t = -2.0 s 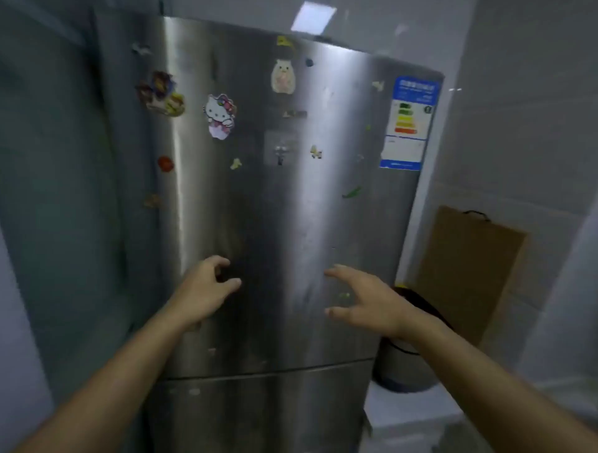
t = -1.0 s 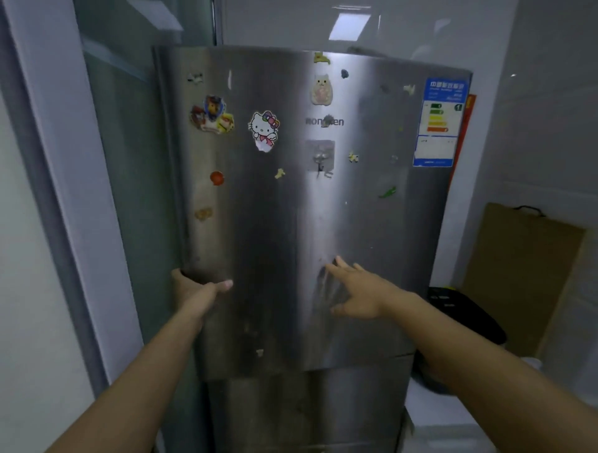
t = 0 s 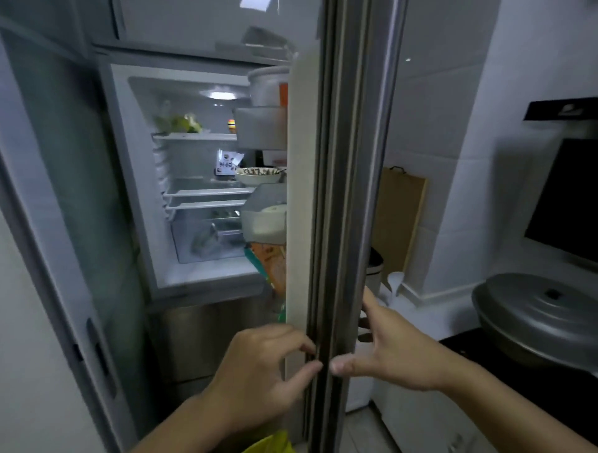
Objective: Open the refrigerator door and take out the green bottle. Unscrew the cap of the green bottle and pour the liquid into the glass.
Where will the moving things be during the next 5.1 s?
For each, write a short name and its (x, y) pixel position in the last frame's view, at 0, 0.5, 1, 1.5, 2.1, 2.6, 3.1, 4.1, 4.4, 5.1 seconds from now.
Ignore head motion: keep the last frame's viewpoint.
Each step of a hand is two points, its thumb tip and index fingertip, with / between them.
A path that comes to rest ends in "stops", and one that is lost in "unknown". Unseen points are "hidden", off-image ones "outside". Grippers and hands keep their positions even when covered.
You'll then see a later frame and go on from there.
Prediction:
stainless steel refrigerator door: (322, 224) (391, 223) (396, 223) (390, 218) (387, 219) (381, 221) (400, 221) hidden hidden hidden
green plastic bottle: (282, 314) (282, 314) (332, 327) (332, 312) (297, 292) (295, 310) outside hidden hidden hidden
yellow bottle cap: hidden (320, 281) (319, 280) (326, 254) (275, 239) (356, 229) outside hidden hidden hidden
left hand: (323, 366)/(315, 357) (327, 323)/(327, 313) (350, 311)/(329, 303) (348, 312)/(330, 297) (323, 310)/(313, 283) (374, 360)/(366, 312) outside unknown
right hand: (328, 362)/(334, 267) (419, 345)/(420, 321) (425, 345)/(424, 321) (420, 343)/(419, 315) (419, 347)/(417, 324) (431, 360)/(435, 327) outside unknown

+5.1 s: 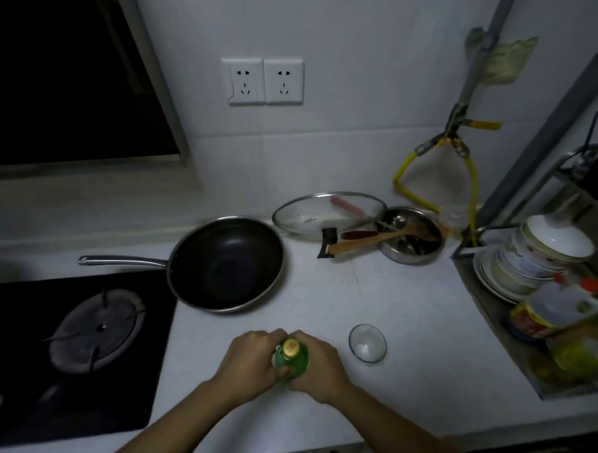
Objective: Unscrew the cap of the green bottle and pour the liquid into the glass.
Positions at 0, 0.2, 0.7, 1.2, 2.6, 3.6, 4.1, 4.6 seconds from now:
left hand: (295, 364)/(290, 345) (297, 363)/(292, 340) (309, 329)/(289, 320) (317, 331)/(293, 336) (301, 345)/(295, 329) (295, 346)/(304, 329) (305, 347)/(294, 333) (297, 341)/(303, 309)
right hand: (287, 380)/(286, 346) (285, 381)/(285, 345) (286, 366)/(288, 346) (275, 378)/(291, 375) (284, 378)/(286, 345) (281, 378)/(280, 348) stops

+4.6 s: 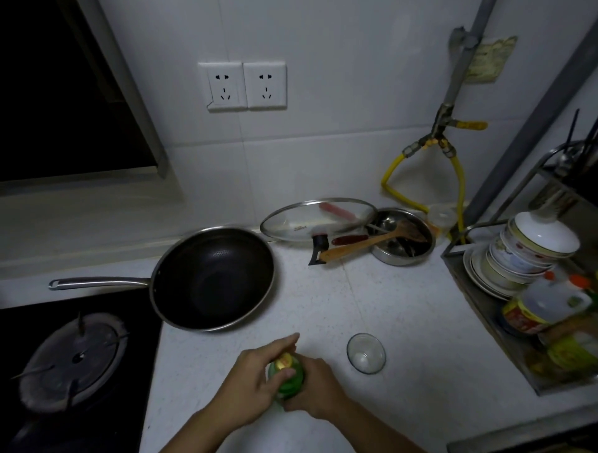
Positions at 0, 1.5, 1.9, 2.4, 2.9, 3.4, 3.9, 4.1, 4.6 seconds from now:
green plastic bottle: (287, 378) (286, 380) (288, 380) (339, 394) (412, 395) (425, 375) (427, 376) (428, 378) (428, 381)
yellow bottle cap: (284, 361) (282, 363) (247, 346) (267, 392) (270, 389) (273, 387) (276, 385) stops
left hand: (295, 364)/(300, 328) (296, 374)/(282, 364) (260, 352)/(251, 346) (271, 392)/(270, 386) (275, 391)/(277, 388) (289, 376)/(278, 345) (283, 391)/(274, 362) (284, 398)/(274, 365) (282, 397)/(276, 378)
right hand: (279, 405)/(276, 368) (281, 407)/(274, 371) (277, 409)/(282, 375) (325, 415)/(330, 379) (390, 412)/(409, 396) (415, 393)/(424, 374) (428, 394)/(431, 371) (431, 397)/(431, 371) (435, 401)/(437, 375)

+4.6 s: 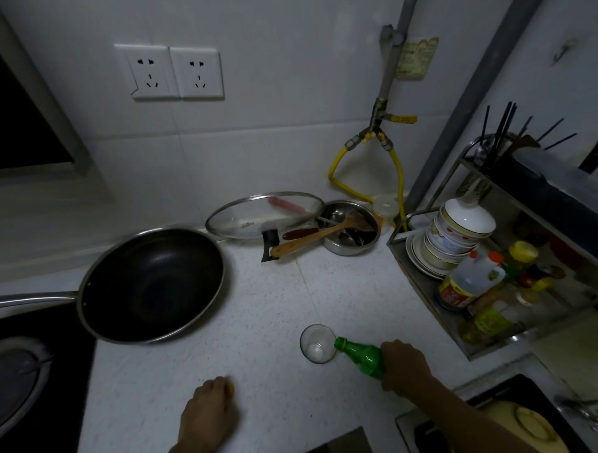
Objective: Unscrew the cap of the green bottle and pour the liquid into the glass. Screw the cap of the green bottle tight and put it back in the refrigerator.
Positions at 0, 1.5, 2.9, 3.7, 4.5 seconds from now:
green plastic bottle: (376, 362) (379, 368) (372, 363) (365, 361) (295, 382)
yellow bottle cap: (230, 388) (230, 390) (232, 395) hidden (262, 343)
left hand: (235, 400)/(229, 381) (239, 403)/(227, 379) (234, 399)/(231, 380) (252, 387)/(238, 389) (262, 354)/(269, 343)
right hand: (382, 380)/(383, 355) (386, 387)/(385, 353) (373, 386)/(377, 351) (361, 384)/(366, 354) (286, 412)/(291, 368)

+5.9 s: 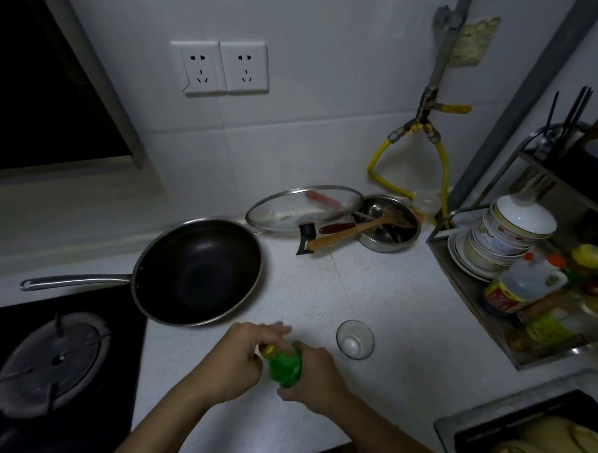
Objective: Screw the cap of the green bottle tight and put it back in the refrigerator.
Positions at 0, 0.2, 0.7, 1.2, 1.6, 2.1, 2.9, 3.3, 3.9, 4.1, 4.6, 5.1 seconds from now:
green plastic bottle: (285, 367) (288, 360) (290, 359) (296, 364) (297, 363) (299, 364) (294, 370) (293, 364) (293, 373) (292, 373) (292, 373) (289, 379)
yellow bottle cap: (268, 349) (277, 335) (287, 342) (292, 344) (295, 345) (293, 347) (297, 351) (292, 342) (292, 354) (294, 356) (292, 351) (288, 358)
left hand: (252, 360)/(296, 352) (290, 340)/(281, 314) (290, 344)/(300, 333) (307, 352)/(295, 335) (305, 352)/(305, 337) (310, 342)/(297, 331) (310, 353)/(290, 343) (308, 341)/(280, 337) (308, 349)/(281, 350) (308, 362)/(290, 343) (311, 347)/(279, 347) (303, 347)/(268, 358)
right hand: (274, 395)/(281, 359) (273, 387)/(283, 358) (275, 383)/(281, 352) (280, 386)/(283, 355) (283, 384)/(285, 350) (279, 388)/(281, 353) (280, 391)/(282, 359) (276, 385)/(282, 361) (276, 394)/(278, 362) (278, 395)/(275, 363) (277, 397)/(278, 366) (273, 404)/(276, 375)

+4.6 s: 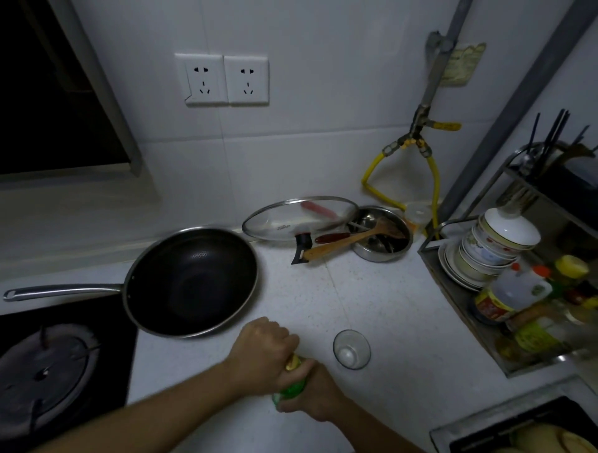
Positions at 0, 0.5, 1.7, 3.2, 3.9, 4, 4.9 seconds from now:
green plastic bottle: (291, 384) (287, 390) (250, 402) hidden hidden hidden hidden
yellow bottle cap: (292, 361) (289, 369) (253, 348) hidden hidden hidden hidden
left hand: (312, 357)/(279, 358) (304, 357)/(268, 369) outside/(214, 385) unknown
right hand: (276, 409)/(276, 377) (272, 417)/(274, 387) (229, 440)/(243, 394) unknown

